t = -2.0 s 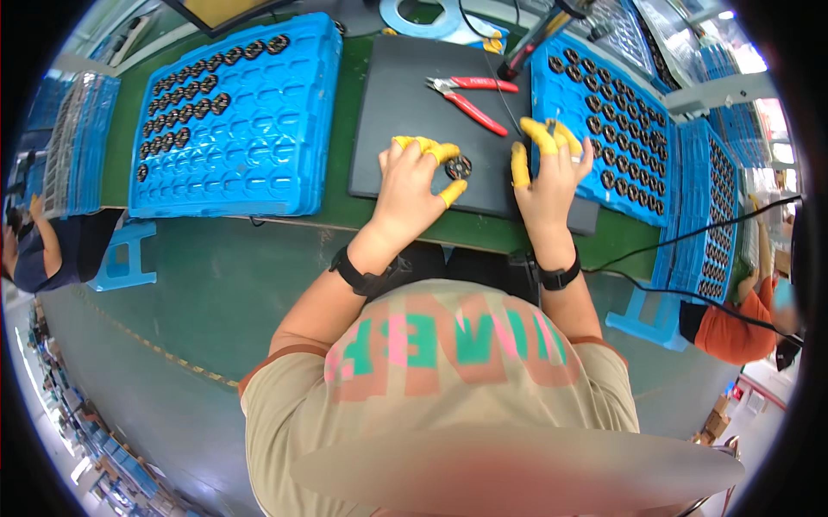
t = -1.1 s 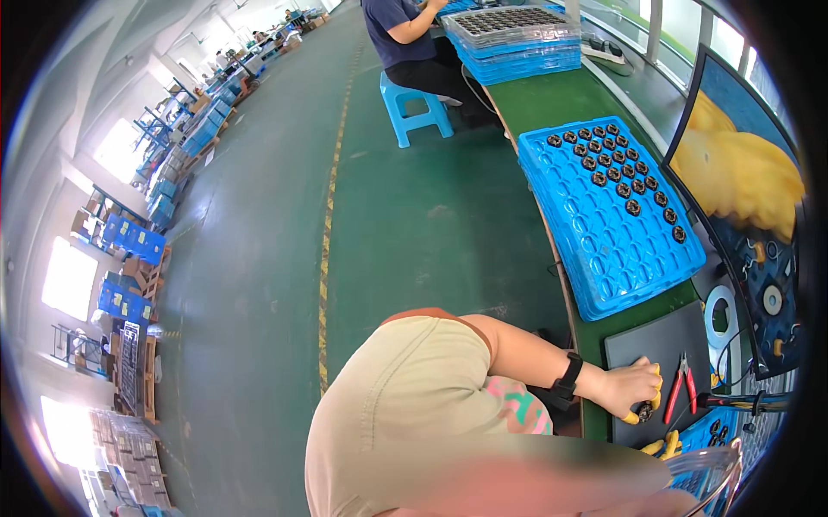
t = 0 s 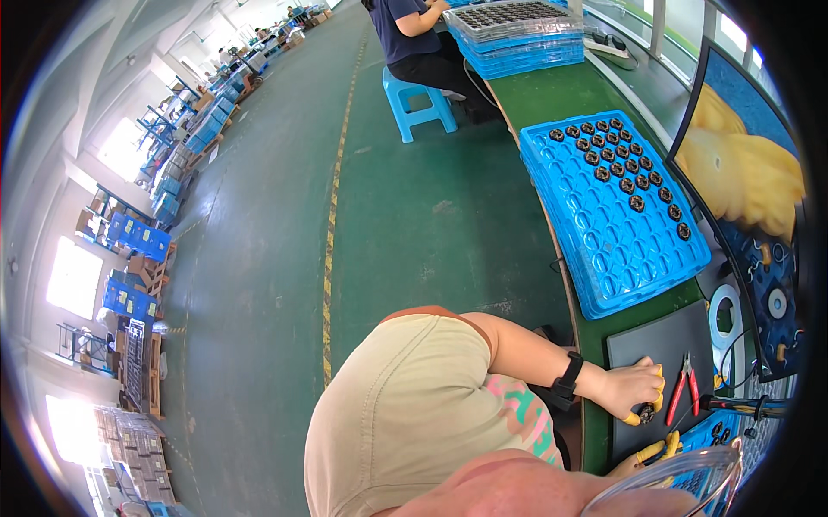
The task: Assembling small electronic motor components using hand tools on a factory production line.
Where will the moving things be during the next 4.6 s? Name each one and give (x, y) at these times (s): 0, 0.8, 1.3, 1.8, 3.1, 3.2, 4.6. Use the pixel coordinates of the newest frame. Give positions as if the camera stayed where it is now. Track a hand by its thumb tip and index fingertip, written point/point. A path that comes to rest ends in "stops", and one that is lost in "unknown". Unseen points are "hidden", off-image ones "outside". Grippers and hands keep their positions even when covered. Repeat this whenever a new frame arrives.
right hand: (664, 442)/(675, 438) (664, 445)/(677, 447) (663, 445)/(675, 447) (660, 449)/(671, 446) (658, 444)/(670, 439) (658, 444)/(670, 439) (645, 444)/(662, 428)

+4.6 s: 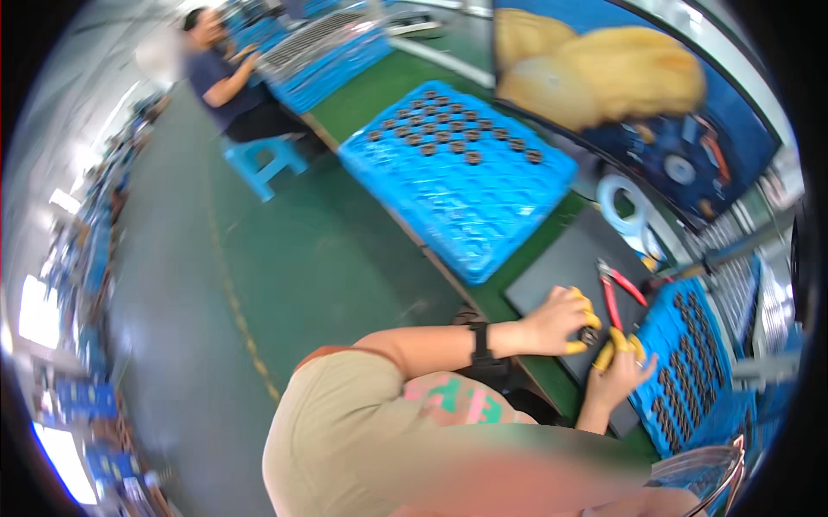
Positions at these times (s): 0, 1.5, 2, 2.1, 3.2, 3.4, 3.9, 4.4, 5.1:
left hand: (583, 347)/(596, 327) (578, 339)/(598, 309) stops
right hand: (611, 356)/(618, 335) (606, 354)/(613, 338) (606, 355)/(614, 337) (607, 355)/(614, 338) (586, 353)/(597, 345) (586, 354)/(595, 346) (586, 351)/(594, 348) (587, 351)/(595, 350) (594, 352)/(603, 348)

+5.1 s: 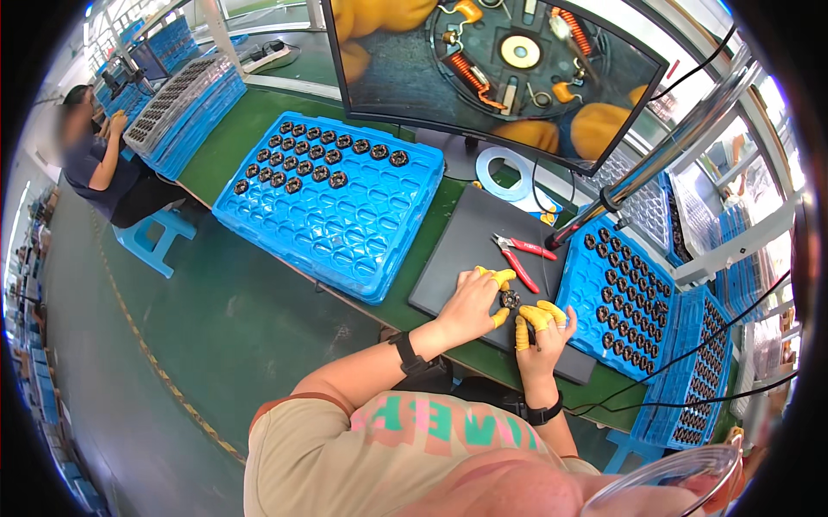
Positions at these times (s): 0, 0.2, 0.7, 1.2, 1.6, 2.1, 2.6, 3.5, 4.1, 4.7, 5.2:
round black motor end cap: (508, 299) (509, 299) (511, 297) (511, 301) (511, 301) (509, 301) (509, 298) (509, 323) (509, 343) (509, 337) (507, 323)
thin white-tipped pick tool: (521, 309) (522, 308) (522, 305) (524, 306) (521, 306) (522, 305) (523, 304) (533, 339) (523, 346) (530, 344) (529, 334)
left hand: (502, 309)/(511, 275) (503, 310)/(512, 277) (502, 311)/(510, 278) (502, 314)/(512, 281) (502, 311)/(511, 279) (505, 315)/(505, 290) (503, 309)/(513, 279) (498, 342)/(506, 312) (493, 360)/(505, 328) (494, 356)/(501, 323) (485, 327)/(493, 302)
right hand: (519, 320)/(526, 314) (522, 320)/(527, 313) (519, 322)/(523, 313) (520, 323)/(523, 312) (520, 322)/(522, 314) (523, 322)/(523, 314) (521, 322)/(522, 312) (518, 336)/(524, 323) (502, 350)/(508, 334) (507, 348)/(512, 332) (508, 336)/(516, 324)

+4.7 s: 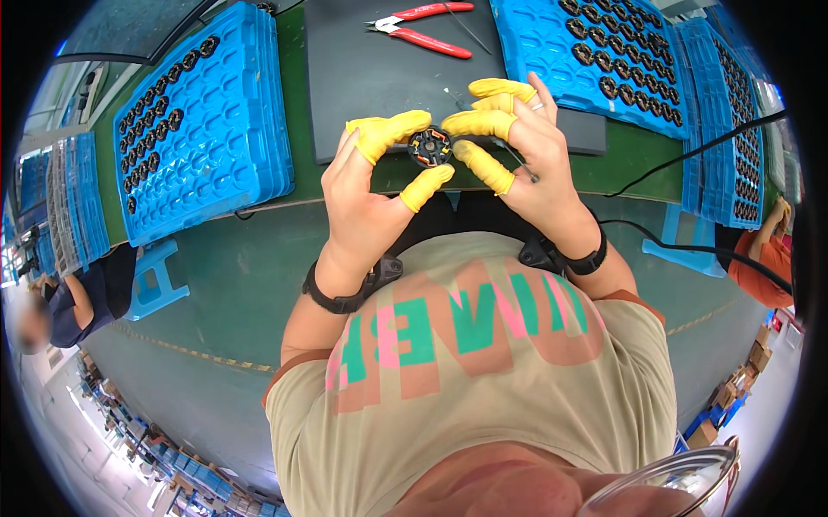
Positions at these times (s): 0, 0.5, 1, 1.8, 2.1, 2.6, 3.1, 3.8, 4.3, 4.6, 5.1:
round black motor end cap: (430, 147) (422, 125) (422, 135) (404, 142) (292, 145) (170, 152) (172, 146) (171, 153) stops
round black motor end cap: (582, 54) (582, 54) (582, 54) (581, 51) (606, 63) (482, 83) (439, 97) stops
thin white-tipped pick tool: (492, 133) (484, 119) (472, 120) hidden hidden hidden hidden hidden hidden hidden hidden
left hand: (448, 172)/(424, 126) (412, 141)/(413, 101) (412, 147)/(418, 116) (397, 159)/(400, 118) (310, 167)/(292, 152) (174, 162)/(167, 157) (193, 168)/(178, 159) (622, 336)/(698, 290) unknown
right hand: (461, 152)/(453, 128) (455, 134)/(456, 114) (444, 134)/(445, 115) (576, 55)/(585, 40) (590, 62)/(603, 49) (487, 89)/(490, 61) (447, 109)/(444, 82) (509, 79)/(500, 62) (504, 82)/(492, 64) (513, 83)/(503, 62) (498, 86)/(491, 65)

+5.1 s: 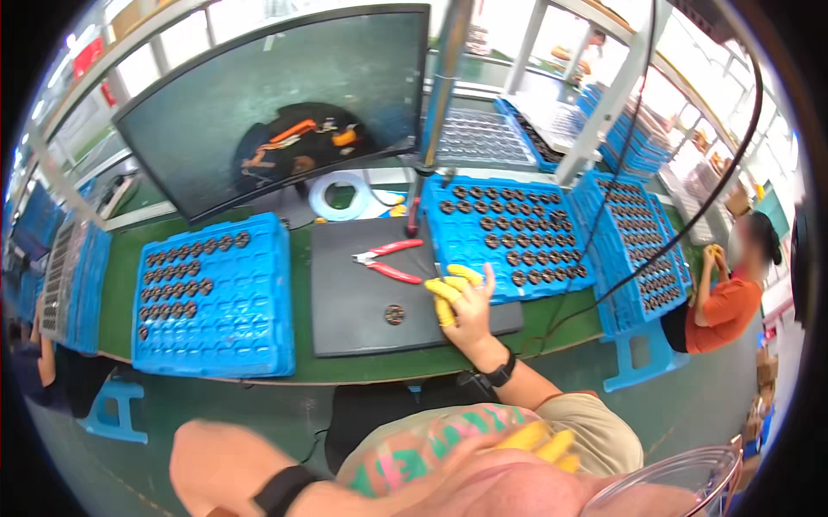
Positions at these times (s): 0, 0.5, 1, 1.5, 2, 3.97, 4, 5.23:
left hand: outside (639, 449)/(659, 401) (600, 465)/(617, 404) (556, 417)/(539, 353) (566, 441)/(557, 368) (548, 446)/(559, 392) (553, 438)/(568, 387) (351, 262)/(339, 227)
right hand: (437, 300)/(431, 286) (445, 291)/(438, 281) (439, 294)/(430, 283) (439, 284)/(430, 272) (445, 285)/(437, 272) (442, 289)/(436, 279) (444, 289)/(438, 278) (454, 289)/(446, 277)

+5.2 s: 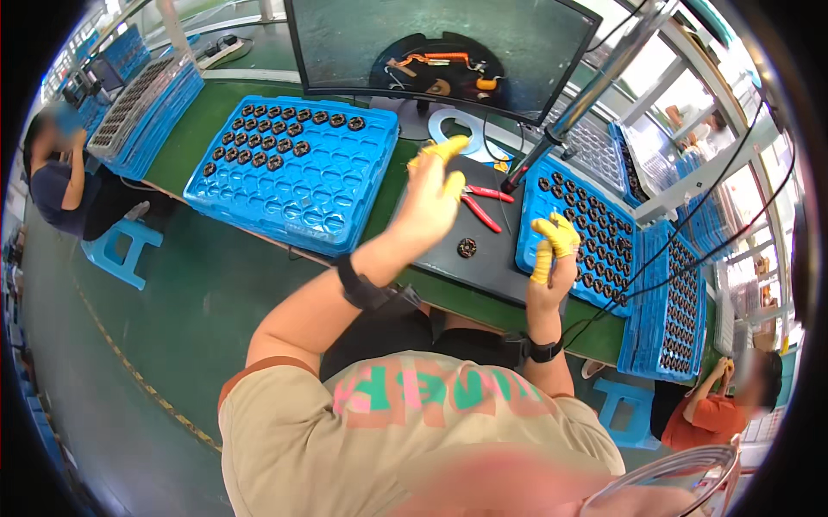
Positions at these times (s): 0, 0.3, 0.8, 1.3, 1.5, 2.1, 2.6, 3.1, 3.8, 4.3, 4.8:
left hand: (463, 180)/(465, 146) (493, 291)/(505, 262) (465, 261)/(464, 239) (469, 259)/(474, 236) (467, 257)/(472, 228) (468, 256)/(470, 221) stops
right hand: (535, 246)/(535, 232) (503, 254)/(503, 234) (540, 246)/(543, 234) (540, 249)/(541, 237) (539, 250)/(540, 238) (538, 249)/(540, 237) (541, 248)/(544, 234) (486, 268)/(490, 259) (484, 264)/(488, 252) (484, 263)/(487, 252) (489, 261)/(495, 250)

